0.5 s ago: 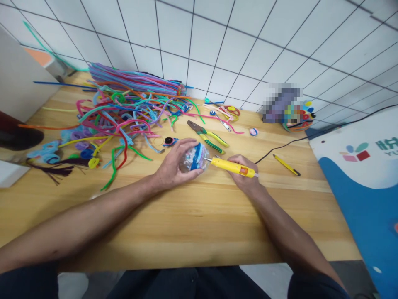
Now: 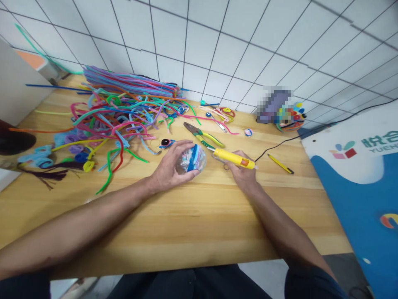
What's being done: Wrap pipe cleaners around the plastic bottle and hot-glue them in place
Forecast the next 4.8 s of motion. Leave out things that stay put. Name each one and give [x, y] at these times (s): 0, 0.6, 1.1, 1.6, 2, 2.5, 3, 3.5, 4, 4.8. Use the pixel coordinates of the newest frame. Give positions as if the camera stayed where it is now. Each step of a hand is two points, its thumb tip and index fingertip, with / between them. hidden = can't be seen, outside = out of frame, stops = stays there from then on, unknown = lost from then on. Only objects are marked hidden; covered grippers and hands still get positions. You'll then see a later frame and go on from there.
yellow hot glue gun: [234, 159] [271, 131] [267, 137] [266, 132] stops
looped blue pipe cleaner: hidden hidden hidden hidden hidden hidden hidden [105, 89] [133, 85] [177, 31]
left hand: [197, 171]/[196, 146] [198, 174]/[199, 151] [198, 174]/[198, 149] [200, 178]/[200, 149] [203, 177]/[199, 146] [204, 177]/[199, 146] [205, 177]/[201, 148] [205, 177]/[201, 146] [203, 176]/[198, 144] [199, 174]/[197, 146]
right hand: [225, 158]/[228, 159] [265, 134]/[265, 135] [257, 150]/[264, 146] [217, 148]/[216, 149] [152, 114]/[149, 115] [129, 117]/[134, 121] [133, 112]/[136, 113] [116, 98]/[126, 106] [144, 92]/[152, 101] [167, 56]/[178, 72]

